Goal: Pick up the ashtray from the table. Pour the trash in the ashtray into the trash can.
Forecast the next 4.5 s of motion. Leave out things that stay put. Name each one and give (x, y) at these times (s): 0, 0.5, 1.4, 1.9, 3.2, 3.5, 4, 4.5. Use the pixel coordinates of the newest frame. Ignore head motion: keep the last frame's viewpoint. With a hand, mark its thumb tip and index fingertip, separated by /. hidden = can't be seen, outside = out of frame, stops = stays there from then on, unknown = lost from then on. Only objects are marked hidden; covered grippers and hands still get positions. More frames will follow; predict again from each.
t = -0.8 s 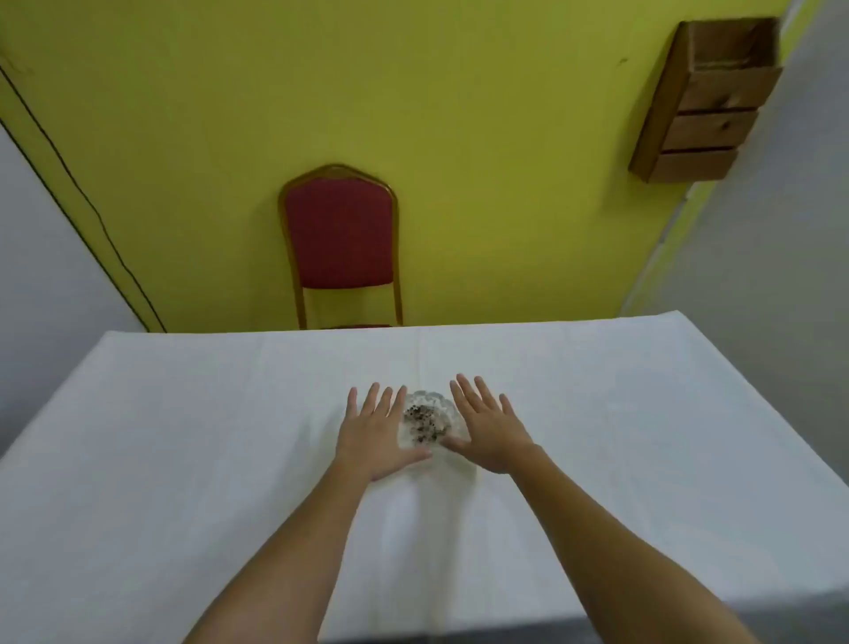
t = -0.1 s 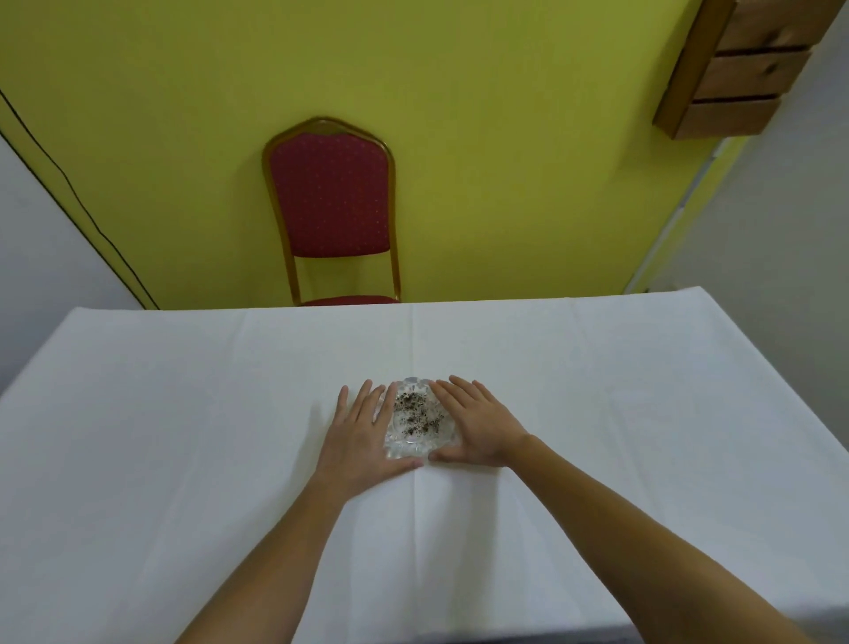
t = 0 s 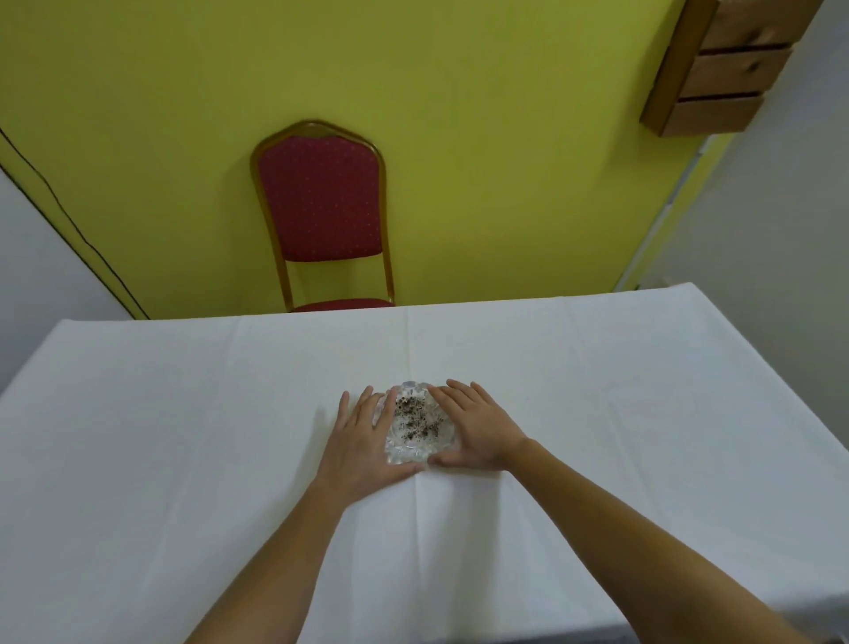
clear glass ashtray: (418, 424) (423, 430) outside outside outside outside outside outside
left hand: (428, 459)/(393, 393) (421, 483)/(406, 395) outside outside outside outside outside outside
right hand: (429, 455)/(430, 383) (427, 471)/(447, 394) outside outside outside outside outside outside

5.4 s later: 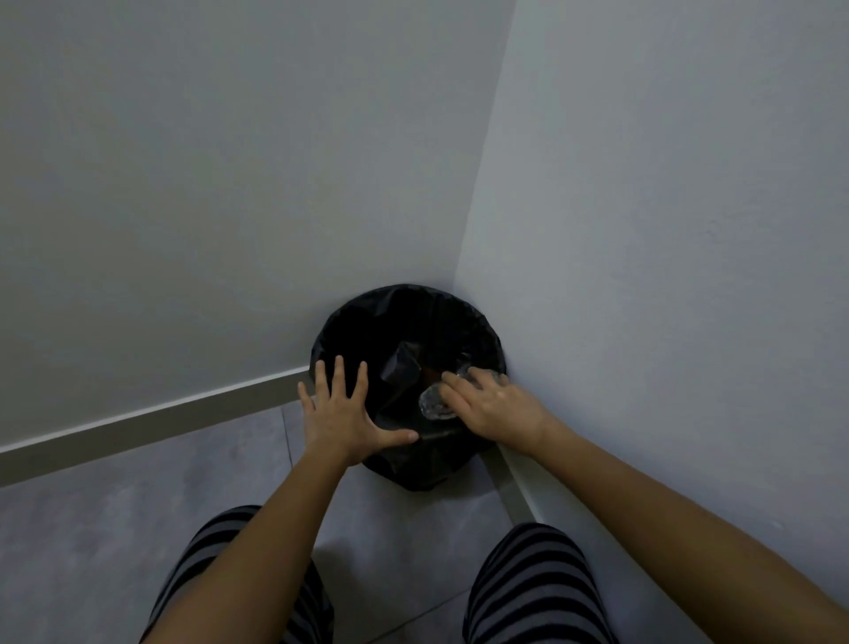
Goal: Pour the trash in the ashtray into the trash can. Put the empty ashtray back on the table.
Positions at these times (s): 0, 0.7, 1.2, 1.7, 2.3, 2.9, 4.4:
clear glass ashtray: (448, 396) (447, 394) (436, 352) (444, 109) hidden hidden hidden
left hand: (416, 433)/(360, 358) (421, 433)/(361, 358) (437, 407)/(380, 319) (473, 204)/(343, 76) unknown
right hand: (463, 399)/(450, 386) (463, 401)/(453, 389) (464, 347)/(447, 329) (480, 82)/(456, 59) unknown

